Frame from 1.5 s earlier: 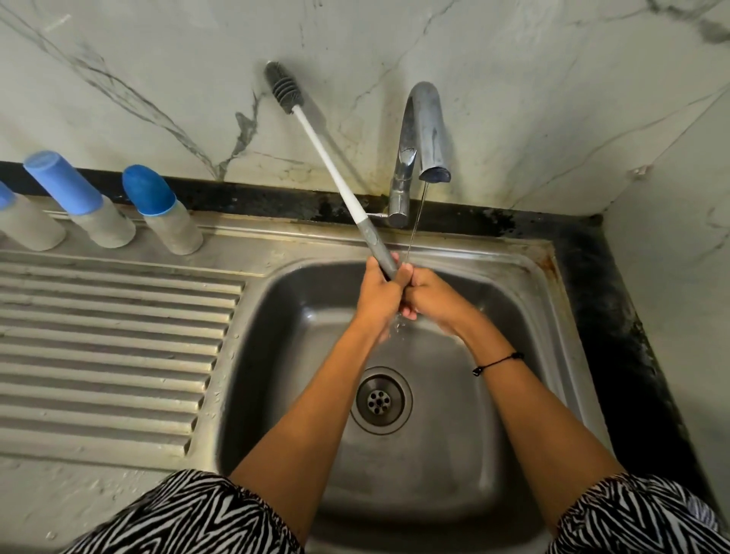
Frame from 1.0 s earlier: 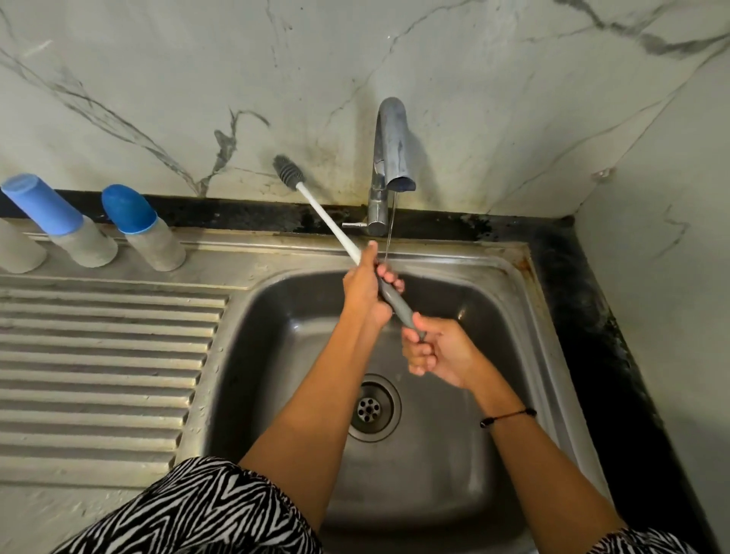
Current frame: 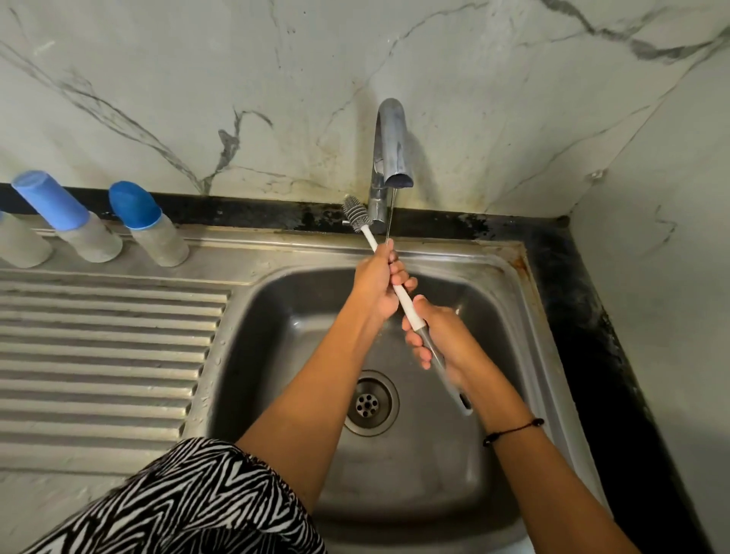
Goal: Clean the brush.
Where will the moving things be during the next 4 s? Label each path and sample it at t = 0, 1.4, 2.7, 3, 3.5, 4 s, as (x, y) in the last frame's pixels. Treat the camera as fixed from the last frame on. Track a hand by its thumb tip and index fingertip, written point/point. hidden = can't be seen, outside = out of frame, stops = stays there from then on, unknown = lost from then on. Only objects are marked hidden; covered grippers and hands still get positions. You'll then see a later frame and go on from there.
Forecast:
white and grey bottle brush: (407, 304) (413, 341) (405, 332) (405, 325) (405, 316) (391, 310)
left hand: (391, 243)/(392, 258) (389, 223)/(388, 243) (379, 205)/(404, 228) (384, 233)/(399, 223) (376, 238)/(397, 232) (382, 242)/(403, 236)
right hand: (415, 296)/(403, 327) (404, 317)/(398, 321) (400, 246)/(381, 258) (390, 221)/(378, 233) (370, 189)/(372, 235) (382, 225)/(395, 200)

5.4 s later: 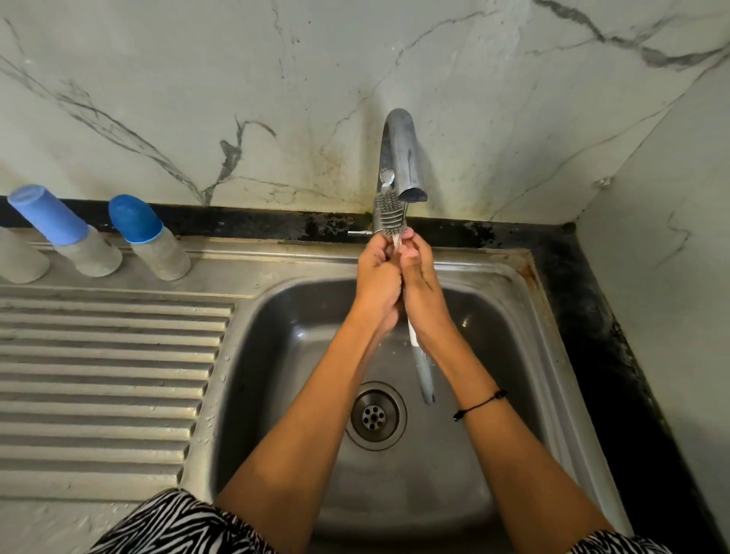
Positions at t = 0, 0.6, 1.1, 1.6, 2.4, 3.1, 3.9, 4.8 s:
white and grey bottle brush: (407, 303) (375, 260) (328, 216) (324, 218) (382, 292) (399, 301) (401, 320) (394, 253)
left hand: (407, 249)/(414, 231) (364, 232)/(380, 241) (345, 221)/(350, 222) (379, 267)/(366, 254) (379, 282)/(401, 293) (391, 254)/(409, 267) (384, 249)/(390, 259) (331, 235)/(296, 223)
right hand: (406, 245)/(399, 223) (379, 266)/(371, 288) (386, 287)/(385, 294) (380, 304)/(382, 301) (441, 372)/(446, 360) (398, 364)/(399, 364) (418, 367)/(420, 354) (443, 268)/(440, 256)

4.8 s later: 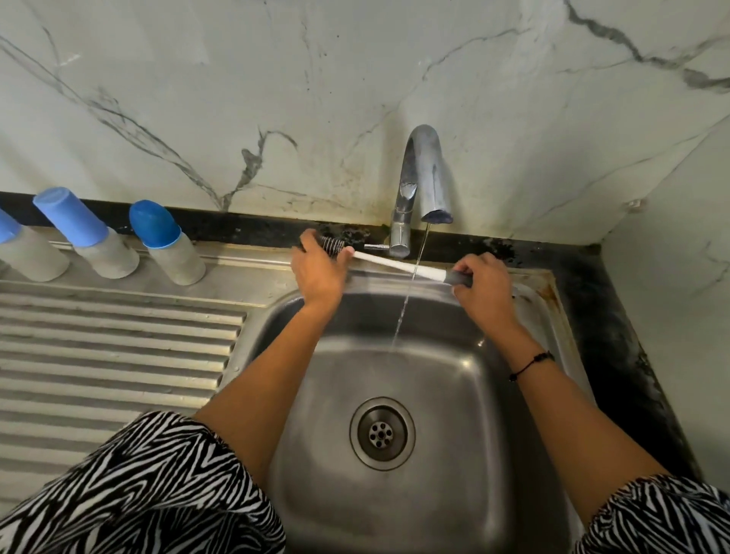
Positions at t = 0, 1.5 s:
white and grey bottle brush: (411, 268) (398, 251)
left hand: (348, 248)/(313, 234) (354, 257)/(344, 241)
right hand: (461, 286)/(458, 274) (435, 266)/(427, 249)

